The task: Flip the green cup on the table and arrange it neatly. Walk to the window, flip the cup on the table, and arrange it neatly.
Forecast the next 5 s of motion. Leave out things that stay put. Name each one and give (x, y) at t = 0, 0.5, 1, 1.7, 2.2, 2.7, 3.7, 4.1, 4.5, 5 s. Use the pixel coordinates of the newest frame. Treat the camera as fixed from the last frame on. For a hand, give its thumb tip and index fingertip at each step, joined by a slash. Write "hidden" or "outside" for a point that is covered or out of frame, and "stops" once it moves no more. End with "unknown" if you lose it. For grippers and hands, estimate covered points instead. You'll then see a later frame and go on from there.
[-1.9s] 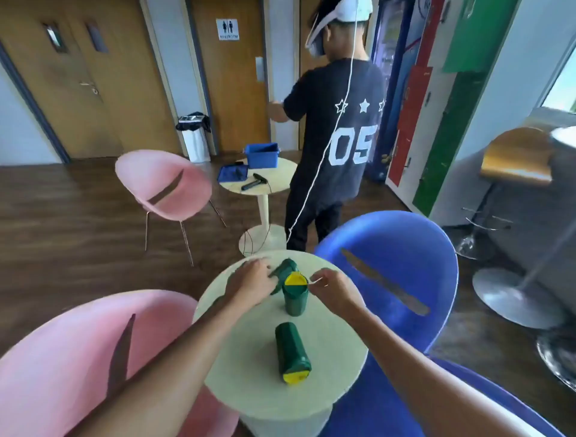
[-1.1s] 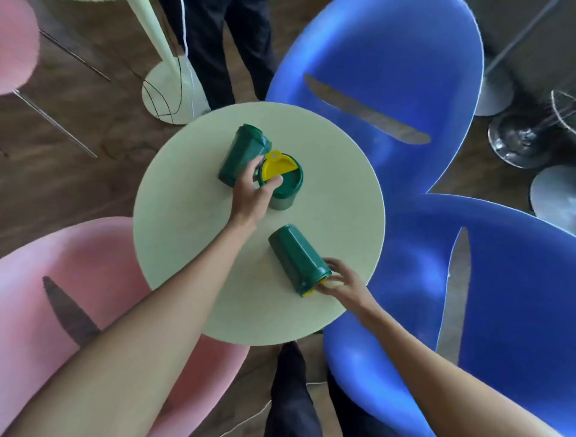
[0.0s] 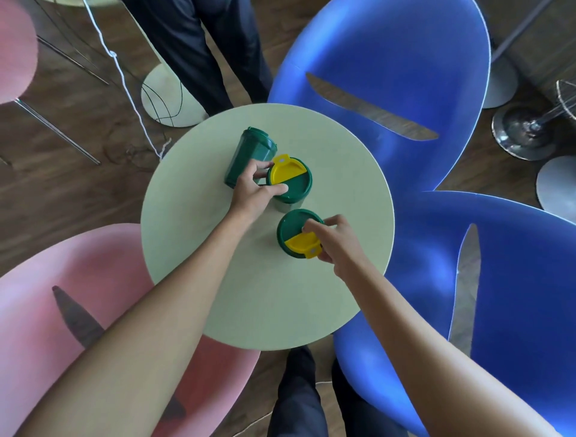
green cup with yellow lid flap: (300, 233) (295, 225) (296, 224) (293, 225) (288, 230) (286, 231) outside hidden hidden hidden
green cup with yellow lid flap: (249, 154) (249, 154) (254, 162) (242, 201) (246, 203) (246, 203) hidden hidden hidden hidden
left hand: (286, 187)/(274, 167) (273, 163)/(266, 158) (270, 162)/(247, 153) (259, 224)/(232, 192) (259, 227)/(237, 193) (238, 247)/(224, 227) outside outside outside outside
right hand: (302, 225)/(317, 225) (297, 218)/(314, 220) (297, 219)/(312, 219) (297, 218)/(312, 217) (291, 222)/(306, 219) (299, 216)/(311, 219) outside outside outside outside

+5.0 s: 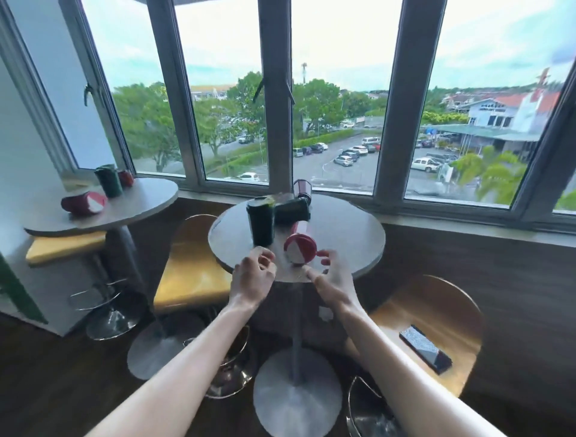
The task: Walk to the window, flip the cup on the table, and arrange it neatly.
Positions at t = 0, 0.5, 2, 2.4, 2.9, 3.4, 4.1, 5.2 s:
green cup with yellow lid flap: (261, 222) (260, 214) (271, 216) (271, 216) (271, 216) (270, 216) (271, 216) (269, 211)
red cup with white lid flap: (300, 244) (295, 234) (301, 222) stops
green cup with yellow lid flap: (292, 212) (292, 212) (292, 212) (292, 212) (294, 206) (296, 200) (304, 197) (309, 199)
left hand: (271, 264)/(274, 261) (272, 224)/(247, 213) (273, 235)/(267, 218) (274, 232)/(268, 219) unknown
right hand: (303, 265)/(315, 255) (274, 248)/(304, 230) (285, 236)/(305, 226) (317, 221)/(320, 218) unknown

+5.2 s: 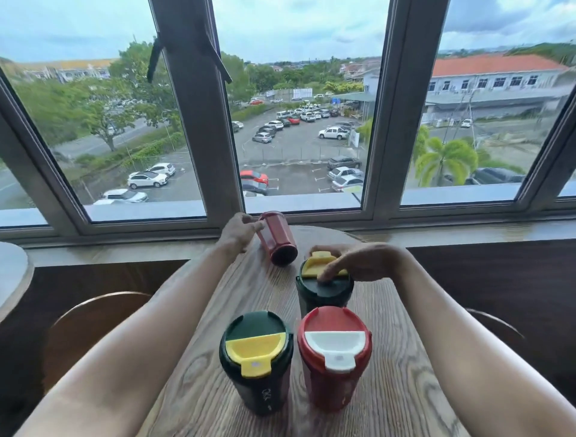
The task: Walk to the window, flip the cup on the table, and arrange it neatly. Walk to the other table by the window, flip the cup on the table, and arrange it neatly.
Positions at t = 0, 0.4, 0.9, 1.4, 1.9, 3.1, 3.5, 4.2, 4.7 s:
green cup with yellow lid flap: (325, 284) (325, 280) (325, 283) (325, 284) (323, 287) (293, 325) hidden hidden hidden
red cup with white lid flap: (277, 238) (280, 237) (271, 249) (272, 256) (262, 287) (227, 322) hidden hidden hidden
left hand: (265, 221)/(253, 219) (286, 226)/(266, 223) (285, 260)/(259, 225) (276, 241)/(271, 229) (266, 277)/(266, 257) outside outside outside outside
right hand: (321, 280)/(305, 266) (320, 280)/(307, 263) (320, 280)/(304, 266) (319, 280)/(311, 266) (315, 283)/(311, 267) outside outside outside outside

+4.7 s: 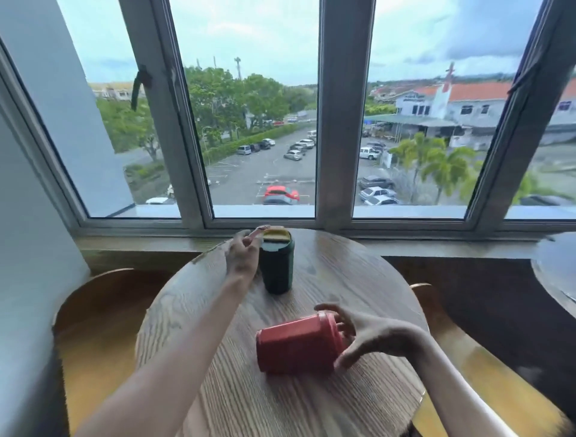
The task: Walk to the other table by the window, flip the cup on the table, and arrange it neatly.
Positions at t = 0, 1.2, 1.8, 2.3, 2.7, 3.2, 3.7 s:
red cup with white lid flap: (301, 344) (285, 291) stops
red cup with white lid flap: (257, 242) (257, 242) (255, 242) (231, 259) (244, 285) stops
left hand: (261, 234)/(253, 233) (274, 240)/(265, 235) (260, 251)/(254, 238) (241, 265)/(221, 241) (252, 312)/(231, 275) (252, 307)/(232, 276) (254, 308)/(237, 278)
right hand: (340, 372)/(314, 312) (262, 283)/(299, 253) (291, 265)/(291, 262) (290, 264)/(290, 262) (290, 263)/(290, 262) (291, 263)/(290, 261) (289, 251)/(292, 257)

